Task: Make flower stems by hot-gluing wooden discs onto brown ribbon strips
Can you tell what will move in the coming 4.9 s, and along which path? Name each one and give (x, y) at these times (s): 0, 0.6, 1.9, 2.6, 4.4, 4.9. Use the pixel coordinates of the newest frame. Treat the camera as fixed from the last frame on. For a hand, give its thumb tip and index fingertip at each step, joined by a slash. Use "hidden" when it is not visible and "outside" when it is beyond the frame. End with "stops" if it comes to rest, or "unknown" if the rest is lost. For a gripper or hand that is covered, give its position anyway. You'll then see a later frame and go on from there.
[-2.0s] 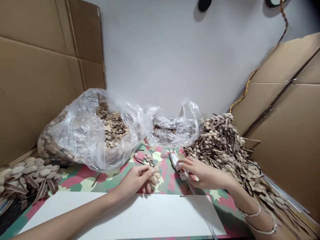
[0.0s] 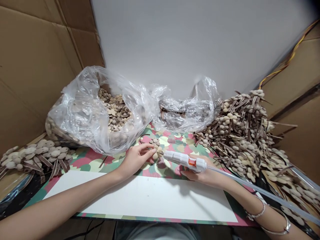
white hot glue gun: (186, 161) (186, 162) (188, 161) (188, 161) (174, 151) (174, 151)
beige disc flower: (158, 153) (158, 153) (157, 152) (156, 151) (148, 136) (145, 133)
bunch of brown ribbon strips: (173, 112) (173, 112) (173, 112) (173, 112) (173, 112) (177, 102)
left hand: (157, 150)/(158, 150) (156, 149)/(158, 148) (156, 149)/(156, 151) (155, 148)/(156, 150) (144, 134)/(145, 137) (141, 132)/(143, 135)
right hand: (184, 170)/(184, 169) (184, 171)/(185, 170) (183, 170)/(188, 171) (185, 171)/(187, 171) (182, 117)/(176, 120) unknown

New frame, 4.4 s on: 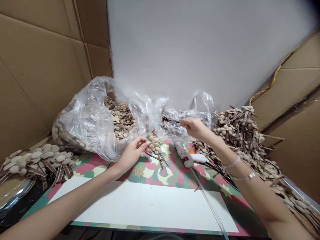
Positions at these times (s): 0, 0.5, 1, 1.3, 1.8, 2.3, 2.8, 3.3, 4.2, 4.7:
beige disc flower: (154, 143) (151, 141) (149, 137) (138, 128) (140, 129) (140, 130) (141, 131) (144, 133) (149, 138) (152, 144)
bunch of brown ribbon strips: (171, 120) (177, 112) (183, 103) (174, 141) (161, 155) (156, 151) (159, 154) (165, 160) stops
left hand: (150, 142)/(151, 145) (147, 140)/(148, 142) (146, 137)/(148, 138) (137, 130)/(137, 130) (138, 131)/(139, 131) (138, 132)/(140, 132) (139, 133)/(140, 132) (142, 135)/(144, 136) (146, 139)/(149, 138) (149, 143)/(151, 145)

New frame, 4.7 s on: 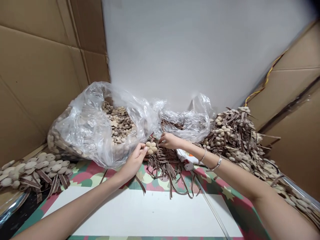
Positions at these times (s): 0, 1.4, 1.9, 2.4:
right hand: (160, 145)/(158, 145) (164, 141)/(158, 133) (168, 142)/(162, 143) (175, 147)/(158, 148)

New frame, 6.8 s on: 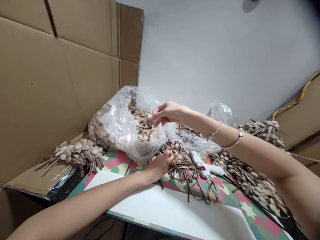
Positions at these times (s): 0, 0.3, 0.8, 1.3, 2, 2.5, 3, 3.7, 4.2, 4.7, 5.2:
beige disc flower: (177, 158) (176, 156) (176, 155) (177, 153) (183, 156) (185, 162) (211, 166) (221, 145) (227, 155) (225, 150) (223, 152)
single brown ribbon strip: hidden hidden hidden hidden (190, 152) (191, 164) (214, 158) (216, 133) (215, 139) (216, 139) (215, 143)
left hand: (172, 157)/(173, 161) (171, 154)/(172, 158) (173, 153)/(174, 156) (174, 152)/(174, 153) (179, 153)/(181, 154) (183, 159)/(183, 163) (211, 160)/(210, 165) (221, 141)/(217, 145) (224, 149)/(223, 153) (224, 145)/(220, 148) (222, 147)/(216, 150)
right hand: (151, 120)/(153, 120) (178, 138)/(177, 134) (173, 134)/(172, 135) (203, 167)/(198, 170) (194, 159)/(190, 152) (192, 170)/(186, 164) (216, 153)/(212, 151) (218, 131)/(215, 130) (217, 136)/(208, 129) (218, 134)/(213, 130) (218, 134)/(213, 132)

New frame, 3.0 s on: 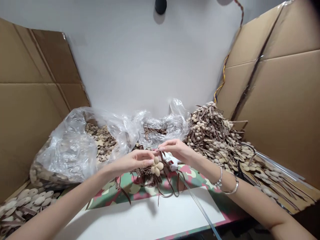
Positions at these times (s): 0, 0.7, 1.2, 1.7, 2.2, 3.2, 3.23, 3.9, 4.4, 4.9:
beige disc flower: (157, 166) (163, 142) (167, 151) (165, 147) (166, 149) (166, 152) (166, 152) (165, 151) (160, 140) (154, 124)
single brown ribbon strip: (162, 157) (159, 133) (159, 139) (157, 139) (158, 143) (157, 145) (157, 145) (156, 143) (166, 125) (162, 142)
left hand: (155, 161)/(158, 166) (161, 139)/(161, 143) (163, 147)/(164, 150) (162, 143)/(163, 146) (163, 145)/(162, 148) (164, 146)/(165, 150) (164, 147)/(165, 150) (162, 147)/(163, 149) (157, 137)/(158, 139) (150, 126)/(152, 127)
right hand: (162, 152)/(160, 150) (158, 131)/(158, 131) (158, 136)/(153, 131) (158, 135)/(156, 132) (157, 134)/(156, 133) (157, 135)/(156, 131) (157, 135)/(156, 131) (158, 137)/(156, 138) (167, 120)/(164, 121) (160, 131)/(167, 125)

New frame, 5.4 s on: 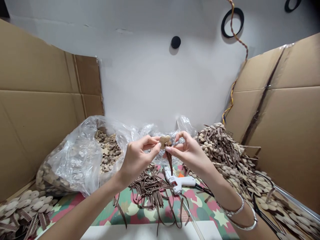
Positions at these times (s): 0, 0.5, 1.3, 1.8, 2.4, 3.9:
single brown ribbon strip: (170, 160) (170, 161) (167, 159) (169, 157) (170, 154) (161, 159)
left hand: (161, 146)/(160, 146) (166, 150)/(163, 139) (163, 147)/(164, 142) (161, 143)/(164, 138) (161, 144)/(163, 139) (162, 151)/(167, 150)
right hand: (168, 147)/(176, 142) (167, 149)/(173, 144) (170, 150)/(168, 151) (167, 152)/(168, 150) (168, 151)/(168, 147) (168, 145)/(166, 145)

